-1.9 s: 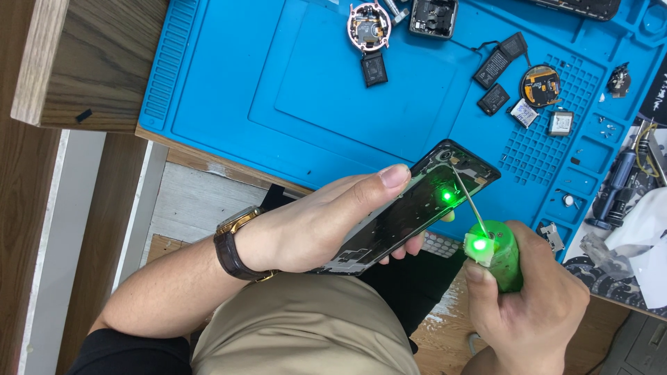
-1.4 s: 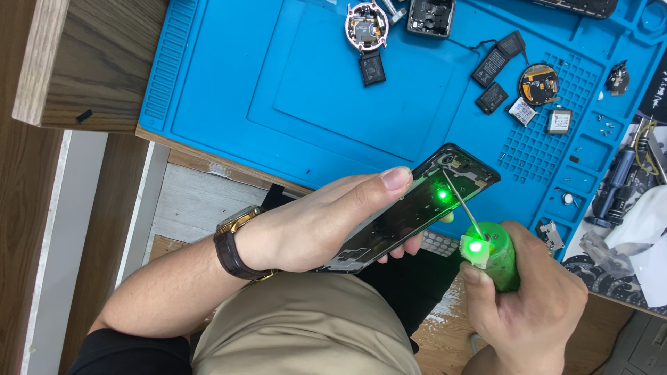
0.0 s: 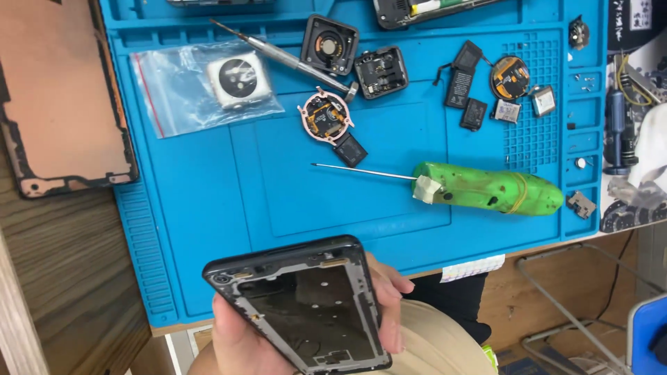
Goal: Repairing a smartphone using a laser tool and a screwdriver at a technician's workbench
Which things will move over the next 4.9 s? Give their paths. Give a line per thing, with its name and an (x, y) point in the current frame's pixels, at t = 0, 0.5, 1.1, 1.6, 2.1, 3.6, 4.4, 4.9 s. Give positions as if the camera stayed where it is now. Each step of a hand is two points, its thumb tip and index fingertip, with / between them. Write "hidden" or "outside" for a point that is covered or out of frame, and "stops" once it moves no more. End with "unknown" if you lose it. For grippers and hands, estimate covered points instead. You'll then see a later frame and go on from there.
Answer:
black disassembled smartphone frame: (306, 310) (312, 307) (318, 303) outside (310, 315) (410, 323) (411, 318) (411, 316)
green rotary tool with metal shaft and light: (479, 189) (479, 189) (479, 189) (455, 196) (536, 298) (458, 315) (456, 312) (456, 319)

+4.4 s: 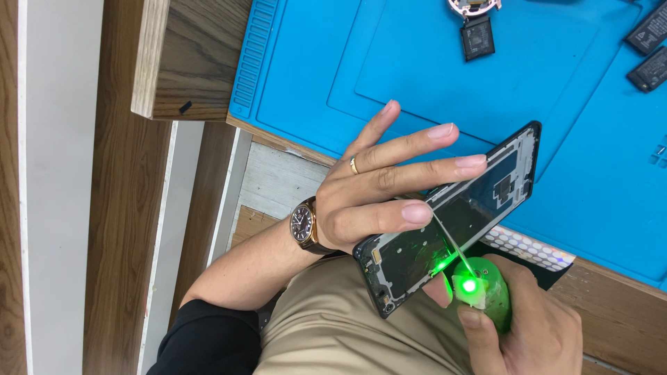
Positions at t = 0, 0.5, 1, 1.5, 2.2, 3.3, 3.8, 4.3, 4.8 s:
green rotary tool with metal shaft and light: (484, 293) (478, 299) (480, 299) (481, 298) (485, 295) (493, 287) (497, 286) (502, 285) (505, 284)
left hand: (417, 219)/(428, 211) (408, 212)/(426, 218) (415, 214)/(423, 217) (414, 214)/(424, 215) (415, 219)/(424, 215) (440, 302)/(425, 210) (429, 249)/(424, 218) (438, 303)/(424, 223) (436, 255)/(421, 228)
right hand: (470, 305)/(484, 262) (464, 309)/(475, 265) (465, 310)/(479, 266) (467, 309)/(480, 263) (471, 307)/(485, 263) (479, 295)/(493, 257) (483, 293)/(498, 259) (489, 292)/(503, 260) (493, 289)/(508, 261)

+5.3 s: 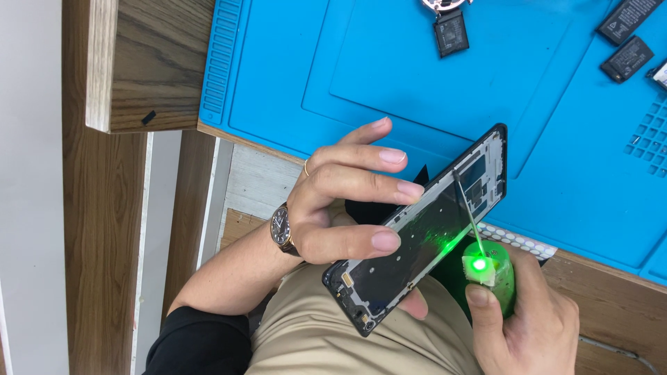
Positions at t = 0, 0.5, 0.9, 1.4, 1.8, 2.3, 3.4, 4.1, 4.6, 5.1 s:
black disassembled smartphone frame: (421, 228) (418, 229) (412, 233) (407, 235) (404, 236) (382, 227) (378, 220) stops
left hand: (408, 257)/(389, 239) (418, 296)/(384, 241) (392, 253)/(377, 246) (400, 282)/(371, 246) (407, 317)/(367, 246) (388, 312)/(336, 227) (379, 305)/(329, 216) stops
right hand: (479, 283)/(492, 254) (480, 284)/(492, 254) (479, 283)/(494, 253) (480, 284)/(494, 253) (481, 284)/(496, 256) (470, 283)/(488, 254) (480, 281)/(502, 254) (484, 279)/(506, 252) (484, 281)/(505, 246) (484, 284)/(502, 250)

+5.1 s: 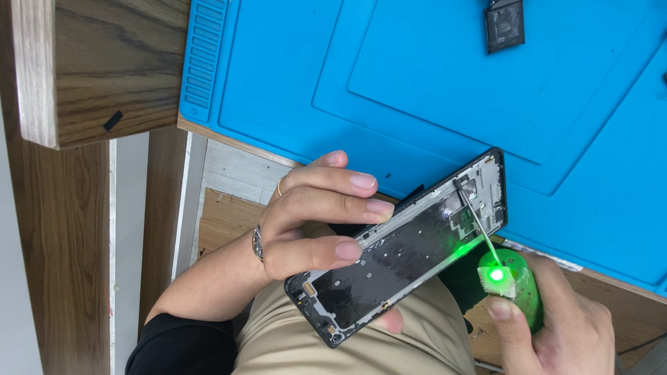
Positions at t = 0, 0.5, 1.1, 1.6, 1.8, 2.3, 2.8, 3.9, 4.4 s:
black disassembled smartphone frame: (402, 246) (401, 246) (401, 248) outside outside outside outside (443, 315) (438, 317)
green rotary tool with metal shaft and light: (513, 286) (514, 287) (509, 285) outside outside outside outside (526, 336) (538, 341)
left hand: (397, 335)/(351, 251) (401, 334)/(346, 252) (396, 333)/(345, 252) outside/(370, 313) outside outside outside (417, 280)/(511, 253) (421, 271)/(500, 277)
right hand: (496, 294)/(510, 255) (496, 292)/(510, 262) (495, 292)/(502, 256) outside/(577, 334) outside/(597, 361) outside outside/(602, 369) (510, 352)/(523, 311) (520, 352)/(534, 314)

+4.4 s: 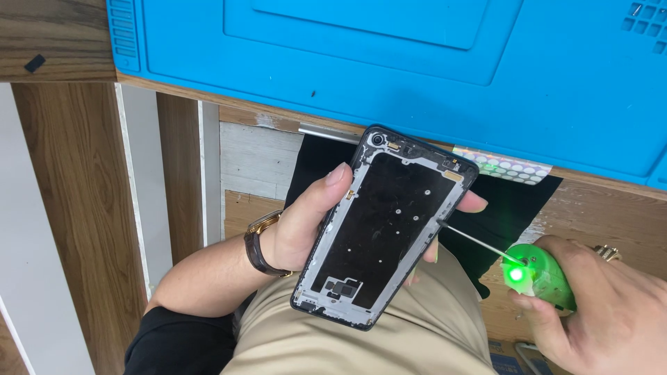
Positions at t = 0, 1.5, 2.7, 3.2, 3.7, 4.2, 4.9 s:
black disassembled smartphone frame: (381, 229) (387, 229) (392, 235) (394, 235) (392, 240) stops
green rotary tool with metal shaft and light: (540, 276) (547, 263) (550, 267) (552, 265) (548, 267) (549, 269) (554, 269)
left hand: (342, 171)/(456, 188) (356, 181)/(455, 199) (364, 190)/(460, 198) (367, 191)/(462, 196) (364, 191)/(462, 203) (369, 206)/(452, 214) (370, 208)/(453, 216)
right hand: (519, 288)/(536, 249) (526, 275)/(552, 233) (529, 277)/(554, 240) (530, 274)/(557, 237) (526, 281)/(547, 247) (527, 281)/(547, 247) (533, 281)/(554, 244)

